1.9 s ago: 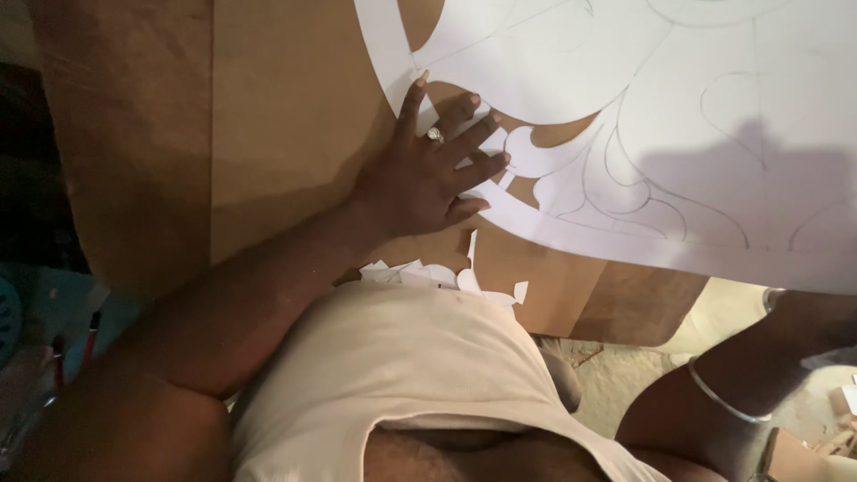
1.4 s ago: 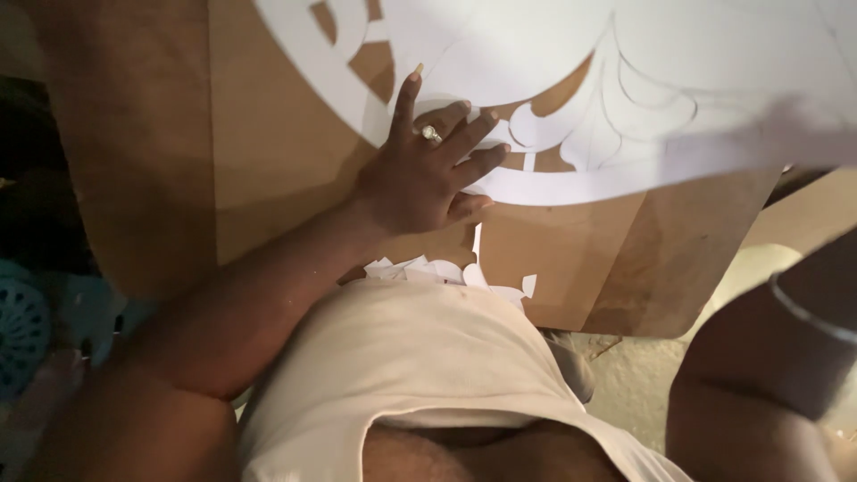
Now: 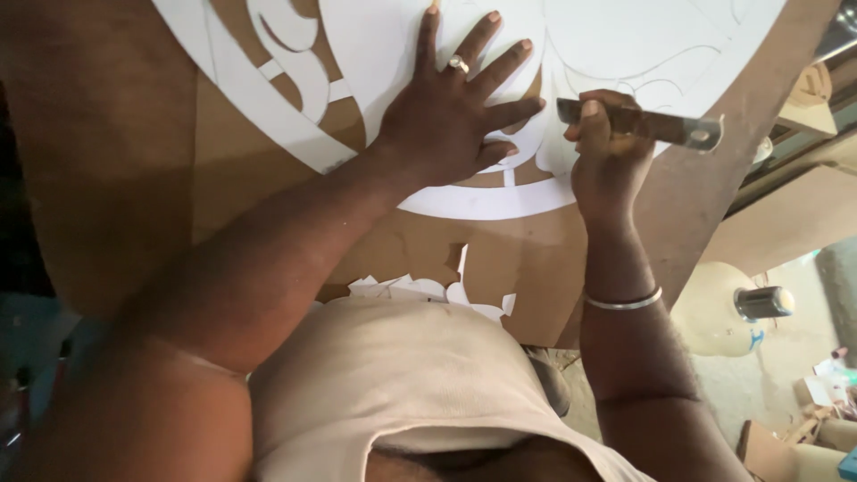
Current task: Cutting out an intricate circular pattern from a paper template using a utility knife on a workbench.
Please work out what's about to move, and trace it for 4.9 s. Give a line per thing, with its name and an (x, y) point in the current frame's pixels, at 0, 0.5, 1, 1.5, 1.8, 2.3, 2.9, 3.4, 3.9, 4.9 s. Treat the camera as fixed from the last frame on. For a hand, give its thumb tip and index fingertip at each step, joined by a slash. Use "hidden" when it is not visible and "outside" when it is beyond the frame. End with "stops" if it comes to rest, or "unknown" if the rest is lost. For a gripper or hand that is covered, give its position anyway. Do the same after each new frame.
white circular paper template: (482, 67) (456, 81) stops
flat metal utility knife: (640, 123) (633, 102) (633, 98) (631, 98) (631, 92) (627, 76) (627, 81) (622, 92) (622, 98) (617, 122)
left hand: (515, 153)/(536, 103) (511, 142)/(532, 102) (513, 142)/(532, 101) (511, 137)/(530, 102) (510, 132)/(530, 100) stops
right hand: (593, 107)/(589, 98) (584, 91)/(578, 91) (583, 89)/(576, 90) (581, 88)/(574, 89) (581, 84)/(573, 87) (574, 78)/(570, 87) (572, 84)/(568, 95) (569, 91)/(563, 103) (570, 100)/(562, 113) (568, 119)/(558, 129)

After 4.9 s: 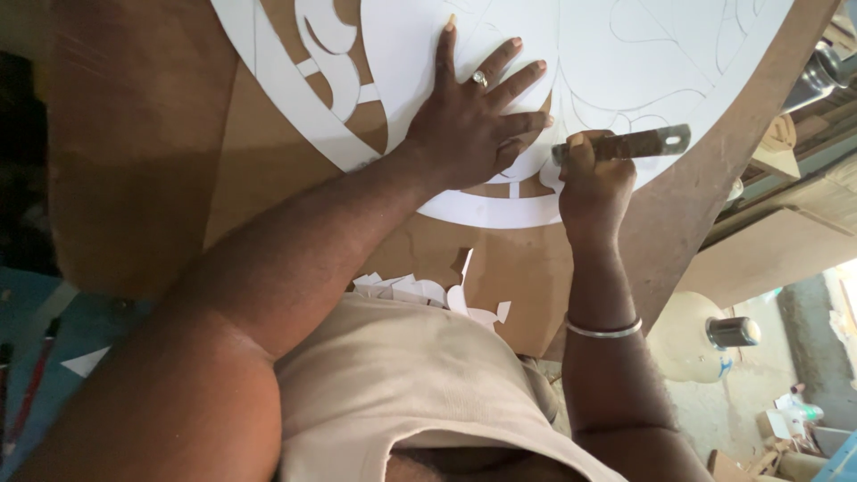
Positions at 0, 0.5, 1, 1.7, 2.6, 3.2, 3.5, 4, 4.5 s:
flat metal utility knife: (623, 146) (619, 156) (638, 119) (634, 108) (628, 90) (629, 96) (627, 101) (623, 111) (621, 122)
left hand: (527, 144)/(543, 118) (526, 147)/(543, 118) (525, 147)/(542, 122) (524, 146)/(542, 122) (518, 139)/(538, 111) (516, 132)/(535, 108) stops
right hand: (580, 140)/(568, 149) (575, 149)/(565, 160) (591, 113)/(586, 116) (584, 100)/(580, 108) (577, 95)/(574, 101) (575, 98)/(573, 110) (574, 102)/(570, 118) (574, 108)/(567, 132) (573, 118)/(564, 137)

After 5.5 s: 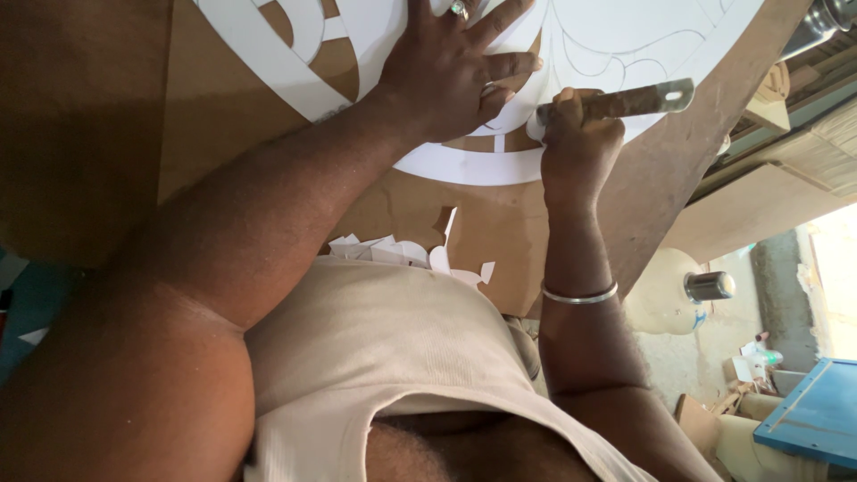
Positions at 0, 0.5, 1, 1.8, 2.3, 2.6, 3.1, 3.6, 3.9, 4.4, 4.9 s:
flat metal utility knife: (616, 104) (613, 106) (619, 121) (606, 153) (611, 159) (611, 161) (612, 163) (612, 163) (612, 162) (610, 157) (610, 130)
left hand: (510, 88)/(525, 60) (511, 92)/(528, 61) (511, 91)/(531, 65) (523, 98)/(541, 87) (527, 99)/(531, 87) (525, 102)/(528, 93) (511, 120)/(517, 113) (502, 149)/(506, 126) (510, 153)/(536, 111) (505, 145)/(525, 113) (505, 134)/(518, 103)
right hand: (567, 94)/(553, 107) (565, 100)/(551, 120) (574, 99)/(566, 105) (569, 122)/(567, 117) (576, 125)/(572, 121) (578, 126)/(574, 122) (579, 129)/(575, 125) (579, 129)/(574, 124) (578, 129)/(573, 124) (575, 125)/(572, 120) (566, 111)/(560, 111)

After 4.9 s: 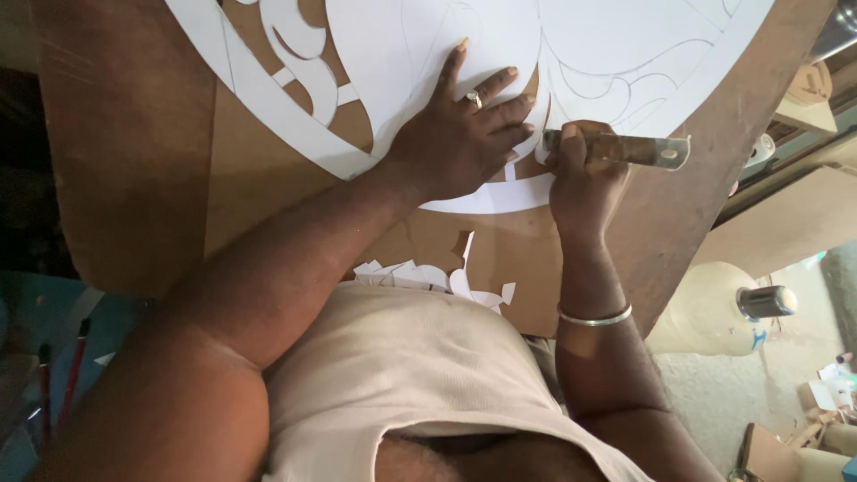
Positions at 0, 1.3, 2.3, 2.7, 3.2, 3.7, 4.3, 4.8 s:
flat metal utility knife: (617, 147) (610, 140) (613, 170) (618, 182) (611, 177) (611, 183) (610, 185) (604, 187)
thin curved paper sliver: hidden hidden (541, 123) (536, 128) (507, 202) (481, 267) stops
left hand: (512, 159)/(523, 129) (508, 154)/(523, 130) (510, 166)/(527, 128) (510, 177)/(529, 142) (468, 237)/(505, 203) (469, 233)/(486, 176) (466, 211)/(475, 161) (469, 216)/(479, 158)
right hand: (571, 132)/(566, 132) (564, 130)/(557, 138) (565, 149)/(563, 148) (576, 154)/(576, 152) (571, 153)/(570, 147) (571, 157)/(568, 151) stops

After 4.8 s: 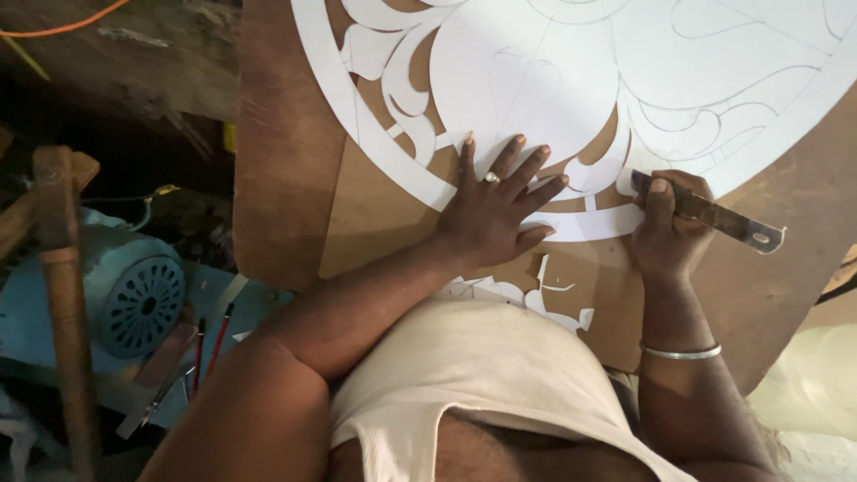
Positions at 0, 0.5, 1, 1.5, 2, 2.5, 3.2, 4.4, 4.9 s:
left hand: (549, 235)/(561, 179) (554, 230)/(567, 170) (566, 211)/(576, 155) stops
right hand: (660, 183)/(661, 177) (660, 185)/(659, 177) (656, 183)/(656, 179) (654, 186)/(654, 181) stops

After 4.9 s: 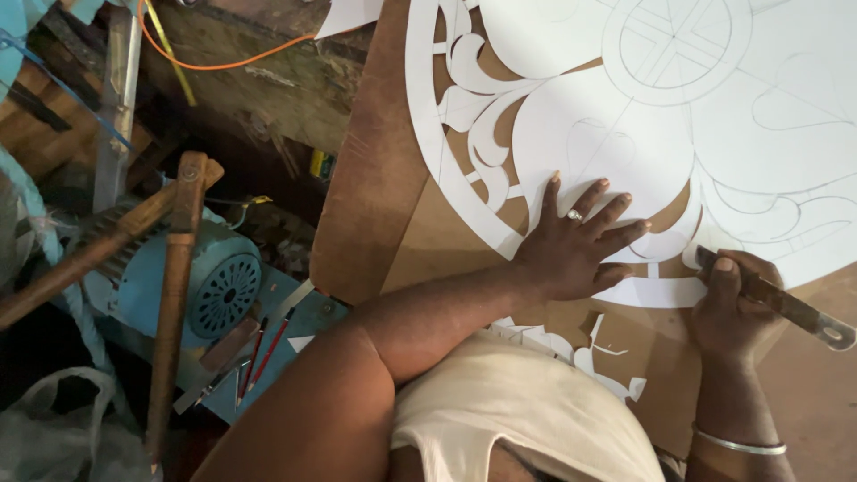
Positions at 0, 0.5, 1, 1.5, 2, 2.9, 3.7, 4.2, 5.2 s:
white circular paper template: (656, 120) (656, 120) (656, 120) (722, 194) (727, 212) (709, 216) (699, 215) (703, 215) (714, 207)
flat metal utility knife: (777, 300) (784, 311) (780, 318) (723, 359) (676, 361) (661, 362) stops
left hand: (625, 276)/(641, 225) (631, 282)/(646, 231) (628, 289)/(644, 238) (588, 265)/(623, 223) (595, 235)/(626, 194) (663, 232)/(686, 176) (603, 275)/(668, 198) (631, 253)/(672, 186) (649, 240)/(676, 174)
right hand: (727, 265)/(720, 263) (735, 274)/(732, 270) (784, 273)/(798, 240) (715, 309)/(725, 278) (667, 312)/(676, 284) (652, 316)/(664, 288) stops

